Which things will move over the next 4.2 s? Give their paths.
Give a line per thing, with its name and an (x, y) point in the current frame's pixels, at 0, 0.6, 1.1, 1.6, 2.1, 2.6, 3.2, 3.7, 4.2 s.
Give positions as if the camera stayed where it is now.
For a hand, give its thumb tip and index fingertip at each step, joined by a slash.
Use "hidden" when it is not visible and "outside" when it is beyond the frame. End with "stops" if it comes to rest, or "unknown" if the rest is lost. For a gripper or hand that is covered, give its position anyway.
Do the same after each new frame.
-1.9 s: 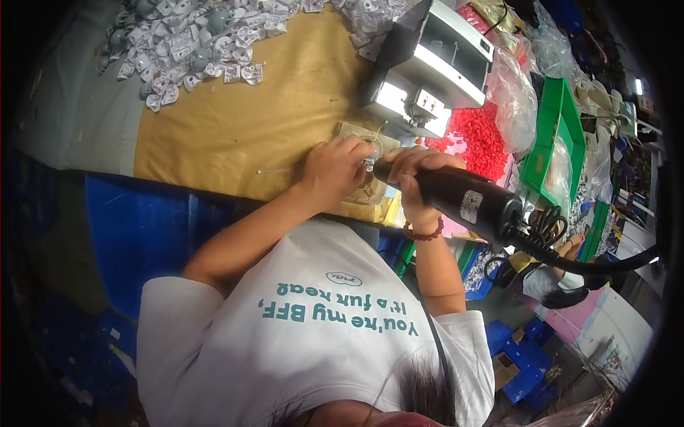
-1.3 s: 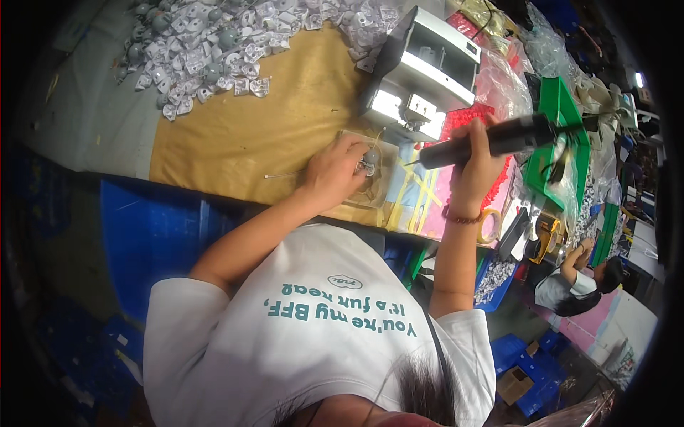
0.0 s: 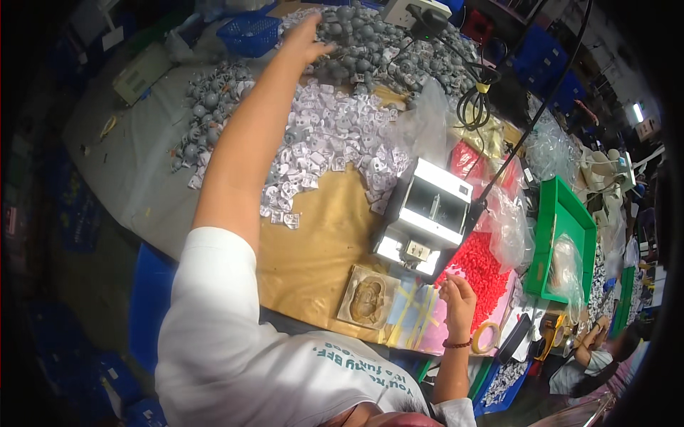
white plastic housing: hidden (296, 218) (297, 227) (332, 260) (369, 293) stops
gray ball with wire: hidden hidden hidden hidden (258, 201) (249, 191) (339, 324) hidden hidden
left hand: (332, 35)/(321, 31) (297, 214)/(299, 201) (299, 241)/(303, 232) (364, 297)/(371, 292) (323, 264)/(317, 243) (256, 193)/(250, 179) (361, 284)/(359, 302) (346, 318)/(351, 314) (340, 311)/(350, 306)
right hand: (449, 284)/(447, 278) (460, 282)/(461, 277) (456, 288)/(453, 282) (405, 298)/(409, 295) (370, 305)/(372, 298) (383, 301)/(385, 290) (379, 299)/(381, 281) (376, 309)/(371, 298) (376, 315)/(371, 296)

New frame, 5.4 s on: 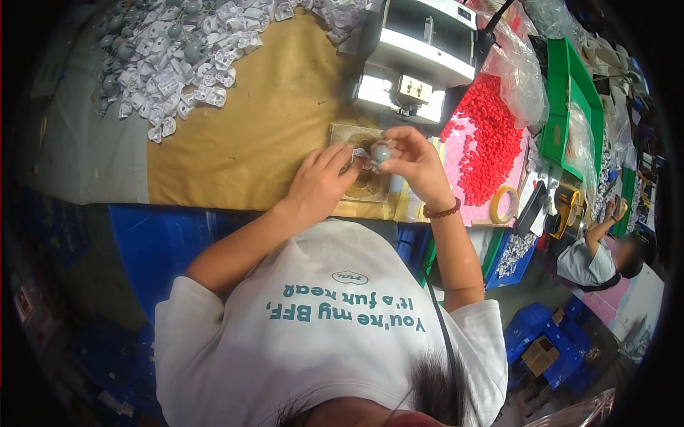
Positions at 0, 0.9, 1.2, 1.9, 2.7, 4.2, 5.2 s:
black electric screwdriver: (479, 56) (481, 60) (539, 119) (473, 91) (455, 153) (445, 167) (481, 55)
white plastic housing: (360, 157) (367, 161) (367, 160) (368, 159) (365, 158) (363, 157) (341, 155)
gray ball with wire: (381, 153) (367, 155) (368, 154) (368, 155) (367, 156) (365, 151) (347, 144)
left hand: (341, 180)/(359, 164) (359, 166)/(366, 146) (358, 165)/(365, 147) (359, 166)/(365, 146) (360, 166)/(362, 152) (358, 163)/(363, 142) (340, 160)/(340, 141)
right hand: (383, 165)/(383, 134) (460, 73)/(468, 63) (513, 93)/(535, 82) (414, 91)/(433, 70) (385, 149)/(415, 110) (389, 154)/(388, 147) (384, 122)/(374, 118)

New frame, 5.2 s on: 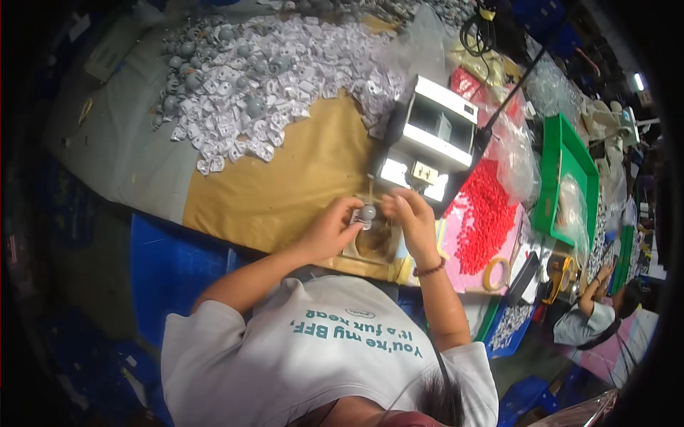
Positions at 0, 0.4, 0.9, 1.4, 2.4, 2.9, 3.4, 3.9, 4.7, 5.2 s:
gray ball with wire: (368, 212) outside hidden hidden hidden hidden hidden hidden hidden hidden
pile of white plastic parts: (267, 85) (267, 85) (275, 67) (277, 78) (295, 80) (287, 88) (289, 95) (303, 109) (288, 105) (293, 121)
gray ball with white base: hidden hidden hidden hidden hidden hidden hidden hidden (357, 86) (381, 87)
left hand: (359, 225)/(362, 210) (315, 3)/outside (393, 79)/(394, 61) (325, 140)/(339, 126) (400, 105)/(398, 105) (309, 146)/(325, 145) (356, 160)/(361, 155) (360, 36)/(364, 28) (306, 110)/(318, 104) (361, 86)/(364, 79)
right hand: (398, 199)/(390, 194) (436, 214)/(430, 210) (470, 201)/(467, 195) (391, 86)/(386, 80) (425, 106)/(432, 108) (369, 110)/(365, 111) (395, 93)/(387, 97) (383, 42)/(378, 34) (366, 91)/(353, 84) (384, 88)/(383, 79)

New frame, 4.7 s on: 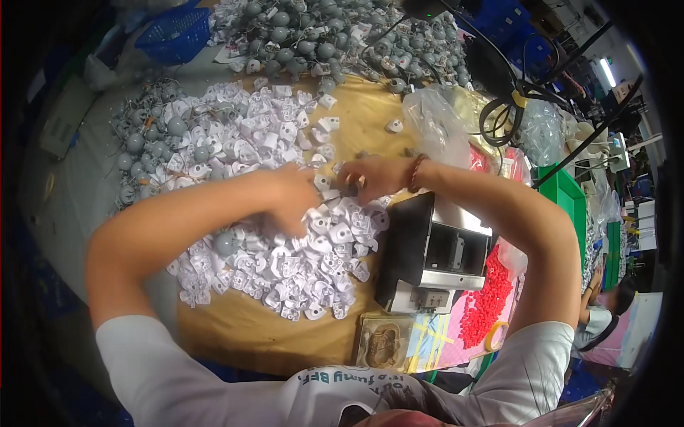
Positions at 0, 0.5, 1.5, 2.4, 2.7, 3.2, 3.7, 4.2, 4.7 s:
pile of white plastic parts: (267, 203) (274, 214) (255, 202) (255, 202) (255, 202) (255, 202) (260, 198) (274, 211) (262, 243)
gray ball with white base: (351, 184) (374, 172) (296, 162) (312, 50) outside hidden hidden hidden hidden
left hand: (295, 230)/(306, 211) (352, 178)/(355, 165) (143, 199)/(134, 178) (166, 275)/(149, 253) (165, 271)/(150, 250) (164, 274)/(150, 253) (162, 185)/(154, 162) (273, 113)/(274, 108) (260, 180)/(263, 174)
right hand: (362, 192)/(345, 178) (378, 174)/(375, 159) (293, 176)/(292, 147) (304, 41)/(308, 42) outside (344, 87)/(343, 82) (314, 95)/(314, 87) (276, 118)/(285, 110) (283, 190)/(285, 175)

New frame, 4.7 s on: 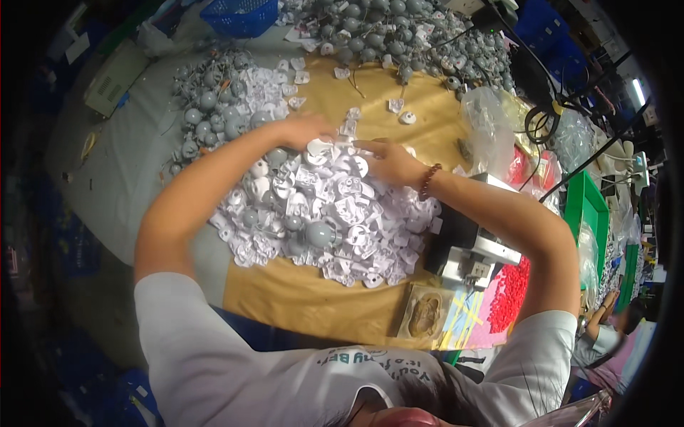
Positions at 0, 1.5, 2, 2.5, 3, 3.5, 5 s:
left hand: (331, 150)/(332, 146) (320, 102)/(315, 100) (331, 164)/(341, 155) (328, 224)/(346, 199) (423, 149)/(427, 135) (444, 172)/(446, 170) (419, 319)/(424, 308)
right hand: (356, 160)/(354, 148) (337, 101)/(333, 97) (350, 171)/(344, 162) (385, 233)/(379, 206) (491, 313)/(491, 304) (492, 292)/(499, 279) (438, 319)/(443, 314)

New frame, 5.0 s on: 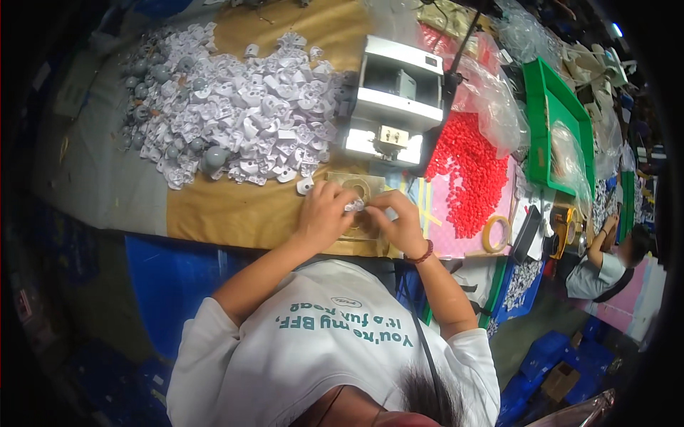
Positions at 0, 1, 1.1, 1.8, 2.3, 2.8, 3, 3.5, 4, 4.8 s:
gray ball with wire: (215, 158) (220, 152) (230, 159) hidden hidden hidden (395, 210) (379, 185) (374, 189) (359, 198)
left hand: (351, 214)/(352, 199) (229, 164)/(220, 134) (236, 172)/(229, 143) (334, 233)/(344, 229) (337, 244)/(348, 236) (338, 227)/(355, 202) (339, 228)/(354, 204) (342, 227)/(354, 205) (342, 225)/(354, 205) (352, 209)/(358, 190)
right hand: (373, 210)/(375, 203) (366, 196)/(362, 177) (364, 193)/(359, 173) (368, 214)/(364, 204) (365, 216)/(356, 206) (373, 223)/(359, 208) (394, 222)/(382, 204) (377, 193)/(380, 175) (375, 197)/(368, 181) (403, 169)/(418, 151)

